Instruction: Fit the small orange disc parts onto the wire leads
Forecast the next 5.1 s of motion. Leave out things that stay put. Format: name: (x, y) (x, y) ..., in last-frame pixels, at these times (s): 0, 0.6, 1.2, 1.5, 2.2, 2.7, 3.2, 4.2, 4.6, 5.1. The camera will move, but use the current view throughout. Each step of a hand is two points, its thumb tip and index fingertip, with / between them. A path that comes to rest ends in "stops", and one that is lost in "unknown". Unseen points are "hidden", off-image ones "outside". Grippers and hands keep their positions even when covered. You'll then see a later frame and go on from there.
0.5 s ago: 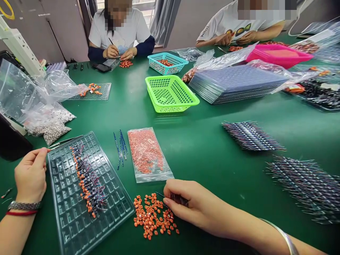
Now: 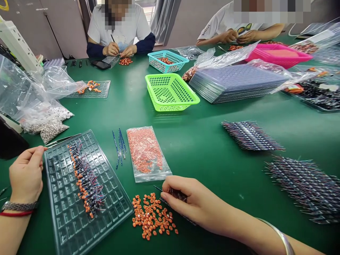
thin black pointed tool: (160, 190) (161, 192) (160, 193) (161, 193) (162, 194) (164, 196) (161, 194) stops
right hand: (163, 193)/(172, 202) (164, 194)/(173, 204) (164, 196)/(172, 203) (164, 196)/(174, 204) (165, 196)/(175, 208) (169, 198)/(179, 212) (165, 195)/(175, 208) (164, 196)/(174, 209) (165, 197)/(176, 211) (164, 197)/(177, 211)

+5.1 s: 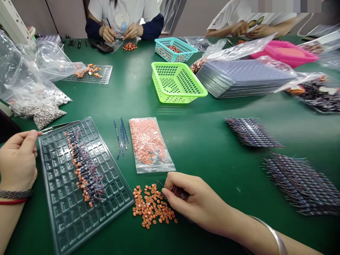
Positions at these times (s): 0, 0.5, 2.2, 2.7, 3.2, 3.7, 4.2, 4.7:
dark strip of small circuit boards with wire leads: (179, 195) (179, 195) (176, 204) (175, 203) (190, 226) outside outside outside
thin black pointed tool: (161, 185) (162, 186) (160, 192) (160, 192) (168, 189) (174, 253) hidden hidden
right hand: (165, 187)/(177, 201) (165, 188)/(176, 201) (166, 194)/(175, 208) (165, 194)/(177, 209) (164, 194)/(184, 207) outside unknown

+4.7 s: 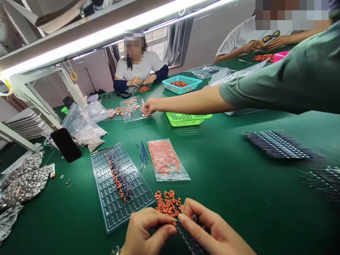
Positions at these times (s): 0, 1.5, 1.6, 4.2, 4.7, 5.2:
dark strip of small circuit boards with wire leads: (190, 239) (191, 240) (191, 240) hidden (171, 233) (176, 228)
thin black pointed tool: hidden (180, 214) (181, 214) hidden hidden (167, 214)
left hand: (178, 230)/(180, 225) (176, 225)/(176, 230) (177, 225)/(177, 231) (149, 196)/(149, 197) (168, 215)/(162, 221) (161, 203)/(157, 210)

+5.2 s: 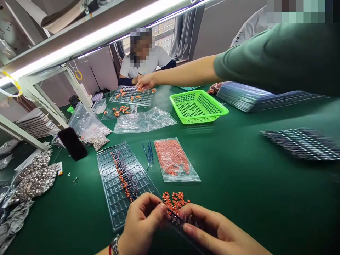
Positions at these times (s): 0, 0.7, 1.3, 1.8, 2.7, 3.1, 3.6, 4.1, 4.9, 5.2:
dark strip of small circuit boards with wire leads: (185, 231) (194, 241) (202, 197) (205, 199) (208, 204) (208, 204) (206, 203) (208, 203) (207, 200) (208, 200)
thin black pointed tool: (176, 216) (179, 218) (185, 179) (185, 183) (189, 187) stops
left hand: (169, 204)/(164, 211) (178, 213)/(175, 222) outside (189, 244)/(185, 252) (192, 247)/outside (192, 247)/outside (192, 247)/outside (190, 245)/outside (191, 245)/outside (190, 244)/(187, 254)
right hand: (180, 224)/(179, 232) (179, 226)/(183, 236) (186, 183)/(193, 191) (189, 189)/(199, 195) (191, 192)/(201, 199) (192, 194)/(202, 201) (190, 193)/(200, 199) (193, 197)/(203, 202) (192, 193)/(203, 200) (194, 195)/(203, 201)

